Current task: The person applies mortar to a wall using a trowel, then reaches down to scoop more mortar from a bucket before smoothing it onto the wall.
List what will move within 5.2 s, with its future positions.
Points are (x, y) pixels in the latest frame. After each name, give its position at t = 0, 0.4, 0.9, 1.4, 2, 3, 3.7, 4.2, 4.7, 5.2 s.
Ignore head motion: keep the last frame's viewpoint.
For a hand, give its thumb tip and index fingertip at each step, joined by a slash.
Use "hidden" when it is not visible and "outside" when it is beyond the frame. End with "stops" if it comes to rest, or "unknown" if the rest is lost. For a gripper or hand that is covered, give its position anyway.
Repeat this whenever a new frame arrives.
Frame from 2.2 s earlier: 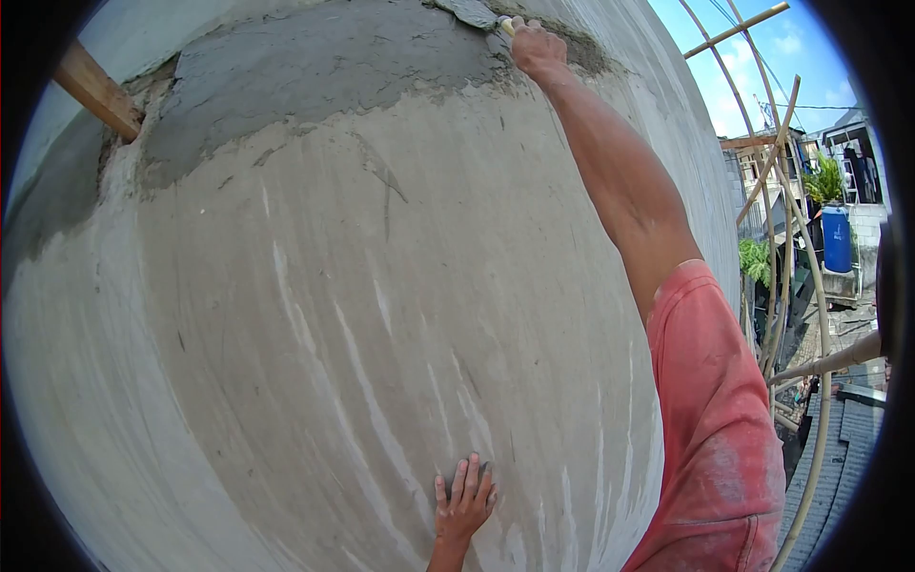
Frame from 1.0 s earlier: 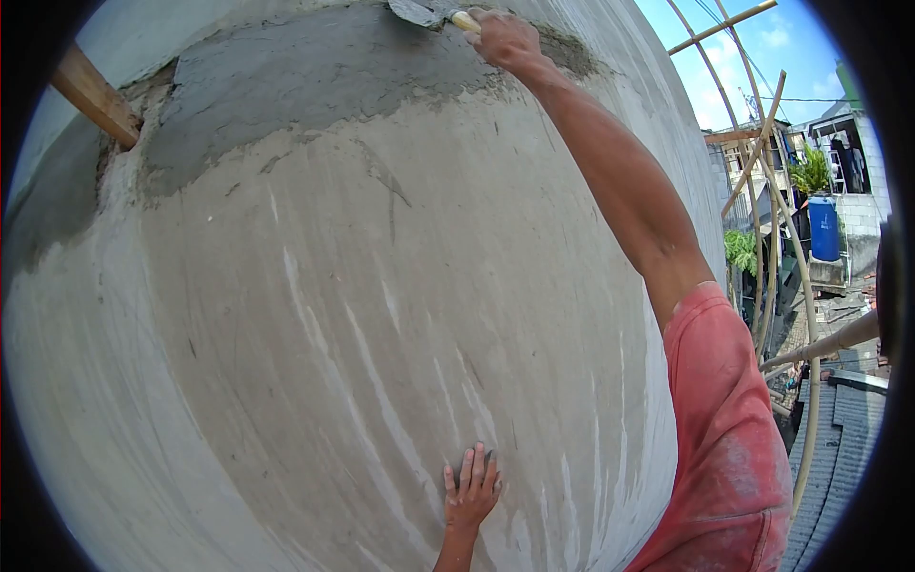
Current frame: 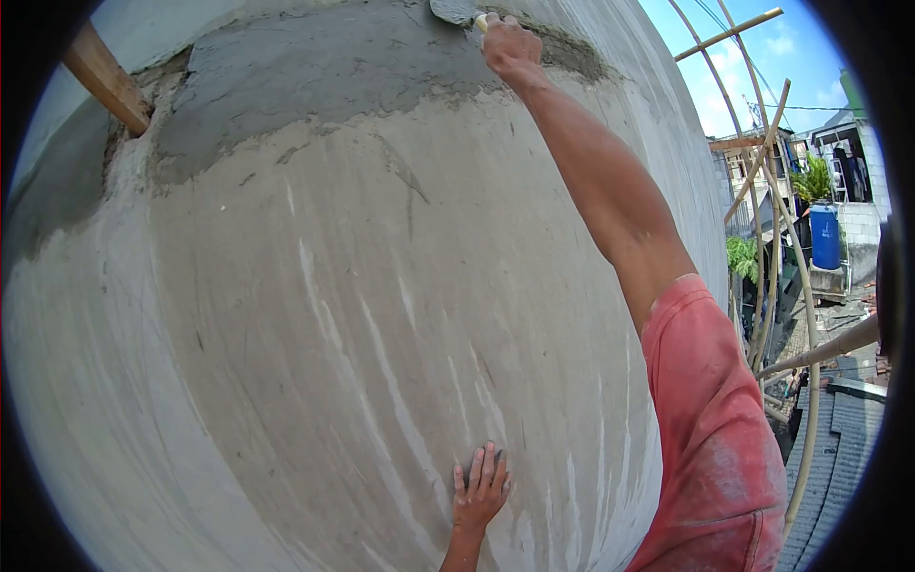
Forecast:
steel trowel with wooden handle: (465, 16) (497, 22) (443, 16) (454, 23) (514, 38) (444, 17) (411, 32) (501, 58) (476, 57) (517, 82)
right hand: (489, 32)/(494, 25) (516, 38)/(524, 35) (474, 24)/(485, 17) (481, 46)/(489, 30) (530, 61)/(536, 53) (471, 32)/(470, 21) (434, 58)/(443, 41) (520, 78)/(523, 59) (499, 89)/(506, 76) (534, 121)/(543, 96)

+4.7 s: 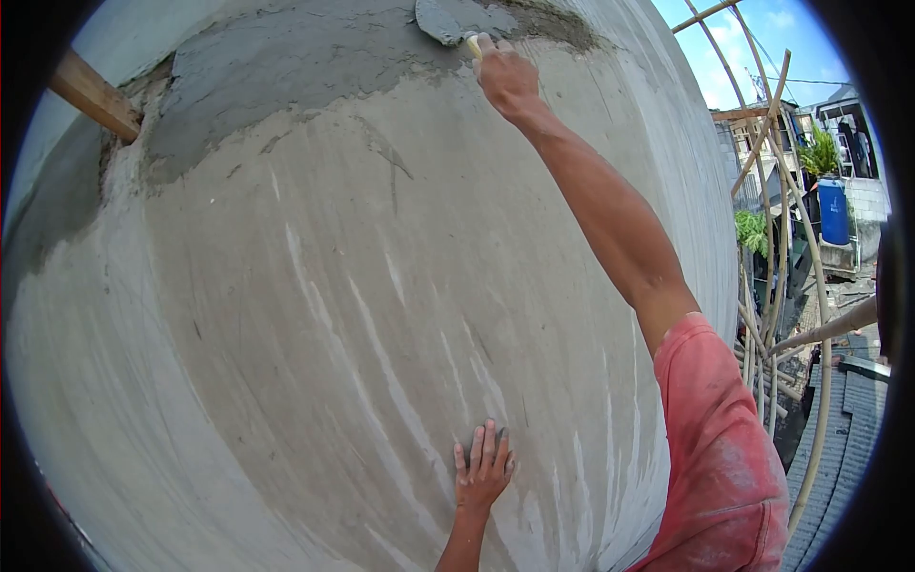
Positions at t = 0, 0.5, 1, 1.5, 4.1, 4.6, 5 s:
steel trowel with wooden handle: (453, 31) (498, 53) (497, 46) (381, 106) outside (654, 199) (543, 45)
right hand: (478, 62)/(485, 48) (518, 91)/(526, 66) (514, 88)/(516, 65) (446, 148)/(445, 109) outside (675, 255)/(676, 238) (559, 82)/(571, 71)

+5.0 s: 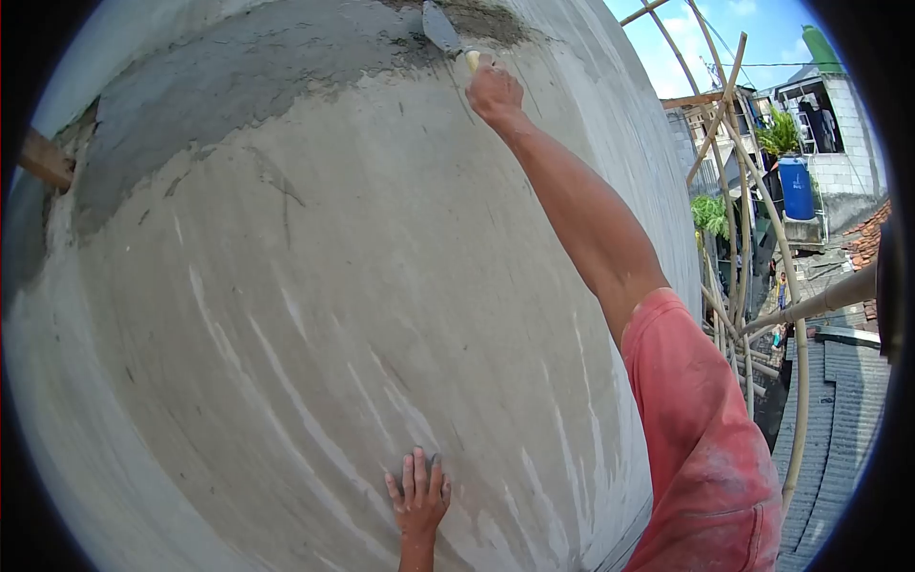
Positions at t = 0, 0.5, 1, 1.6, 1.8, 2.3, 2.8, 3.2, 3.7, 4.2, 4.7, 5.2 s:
steel trowel with wooden handle: (452, 41) (500, 82) (426, 64) (405, 85) (389, 97) (485, 57) (469, 64) (481, 65) (415, 89) (385, 107) (481, 60) (365, 52)
right hand: (470, 79)/(485, 66) (524, 111)/(529, 103) (454, 103)/(465, 85) (447, 125)/(452, 98) (447, 130)/(442, 104) (503, 76)/(506, 66) (486, 83)/(495, 77) (497, 84)/(510, 82) (453, 115)/(463, 100) (431, 134)/(435, 109) (498, 85)/(508, 81) (395, 73)/(404, 55)

